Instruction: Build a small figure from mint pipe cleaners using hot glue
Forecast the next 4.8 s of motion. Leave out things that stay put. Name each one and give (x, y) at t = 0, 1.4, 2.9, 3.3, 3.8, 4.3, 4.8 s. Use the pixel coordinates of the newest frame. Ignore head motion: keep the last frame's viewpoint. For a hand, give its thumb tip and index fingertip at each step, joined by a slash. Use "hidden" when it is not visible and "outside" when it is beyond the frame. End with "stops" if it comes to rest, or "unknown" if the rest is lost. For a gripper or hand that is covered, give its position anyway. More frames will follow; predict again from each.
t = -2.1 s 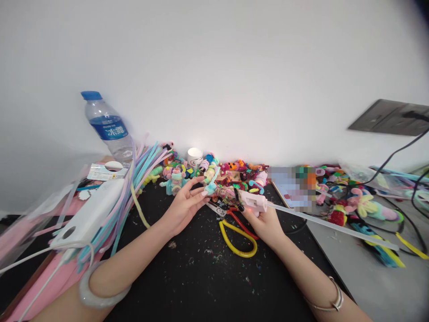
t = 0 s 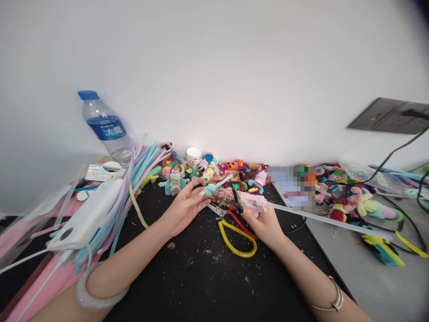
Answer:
pink hot glue gun: (246, 199) (251, 191) (239, 192) stops
small mint pipe cleaner figure: (210, 190) (203, 183) (223, 206) (221, 201) (221, 200) (222, 203) (222, 205)
left hand: (206, 192)/(205, 180) (200, 186)/(197, 179) (214, 211)/(221, 210) (214, 206)/(216, 202) (216, 202)/(213, 197) (216, 203)/(215, 197) (217, 205)/(217, 197)
right hand: (241, 208)/(236, 199) (248, 198)/(247, 192) (236, 217)/(231, 216) (233, 218)/(223, 218) (233, 216)/(225, 216) (236, 214)/(229, 216) (236, 212)/(232, 213)

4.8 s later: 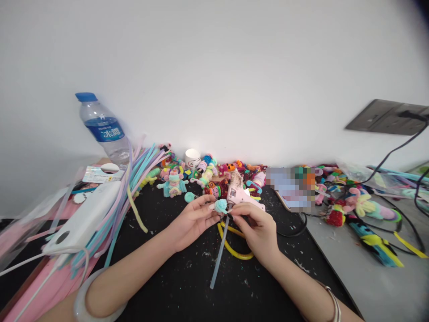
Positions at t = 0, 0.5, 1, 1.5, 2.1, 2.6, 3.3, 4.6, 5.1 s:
small mint pipe cleaner figure: (221, 207) (221, 210) (219, 221) (213, 244) (210, 256) (209, 257) (212, 235) (223, 212) (223, 212)
left hand: (216, 207)/(215, 198) (216, 210)/(219, 202) (216, 218)/(217, 215) (212, 237)/(215, 233) (211, 248)/(215, 244) (210, 249)/(215, 245) (216, 237)/(218, 230) (215, 213)/(221, 209) (215, 213)/(218, 212)
right hand: (235, 214)/(231, 215) (234, 216)/(232, 217) (230, 224)/(229, 226) (220, 245)/(222, 244) (220, 258)/(221, 253) (219, 257)/(220, 256) (220, 233)/(223, 234) (229, 217)/(226, 210) (231, 217)/(226, 214)

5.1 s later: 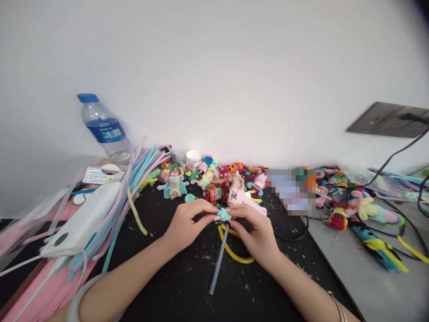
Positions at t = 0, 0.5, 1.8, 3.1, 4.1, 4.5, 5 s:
left hand: (215, 215)/(218, 214) (218, 220)/(221, 222) (218, 219)/(221, 215) (221, 220)/(222, 225) stops

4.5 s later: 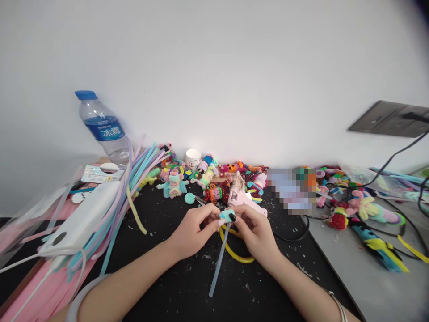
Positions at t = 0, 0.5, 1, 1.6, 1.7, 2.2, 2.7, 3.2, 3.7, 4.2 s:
left hand: (223, 221)/(222, 225) (223, 221)/(222, 225) (222, 223)/(217, 230) (223, 220)/(222, 225) (223, 220)/(222, 225) (222, 218)/(221, 225) (222, 217)/(225, 226) (224, 224)/(223, 217) (223, 227)/(226, 217) (222, 228)/(227, 221)
right hand: (233, 216)/(227, 214) (232, 217)/(226, 215) (230, 220)/(223, 217) (231, 216)/(228, 220) (230, 216)/(228, 221) (234, 215)/(224, 211) (232, 218)/(224, 206) (234, 216)/(226, 214) (233, 217)/(222, 222) (230, 221)/(219, 219)

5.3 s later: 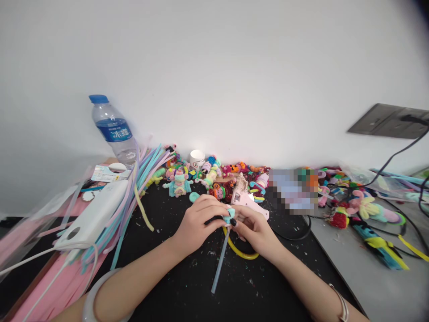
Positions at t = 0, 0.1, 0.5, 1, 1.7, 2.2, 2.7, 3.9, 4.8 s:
small mint pipe cleaner figure: (230, 217) (230, 217) (230, 217) (214, 192) (203, 185) hidden hidden (218, 205) (217, 206)
pale yellow pipe cleaner: (139, 204) (139, 204) (139, 204) (139, 204) (139, 204) (139, 204) (145, 179) (273, 203) (306, 193)
lavender pipe cleaner: hidden hidden hidden hidden hidden hidden (133, 190) (164, 212) (164, 212)
left hand: (227, 220)/(232, 216) (227, 220)/(232, 216) (228, 221)/(233, 217) (213, 199)/(214, 190) (205, 190)/(201, 185) unknown
right hand: (231, 222)/(223, 211) (232, 222)/(223, 211) (232, 222)/(223, 213) (242, 208)/(235, 199) (221, 204)/(216, 209) (148, 184)/(145, 186) (146, 167)/(131, 169) (261, 182)/(249, 176) (274, 182)/(263, 178)

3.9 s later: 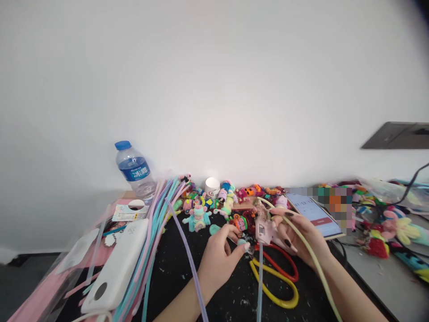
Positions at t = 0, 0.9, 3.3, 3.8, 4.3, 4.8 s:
small mint pipe cleaner figure: (244, 244) (244, 246) hidden hidden hidden (235, 228)
pale yellow pipe cleaner: (306, 241) (341, 232) (168, 255) stops
long mint pipe cleaner: hidden hidden hidden (156, 224) (160, 207) (344, 253)
right hand: (287, 217)/(272, 209) (302, 217)/(289, 212) (175, 182)/(177, 179) (170, 184)/(168, 184) (181, 147)/(181, 148) (272, 170)/(273, 173)

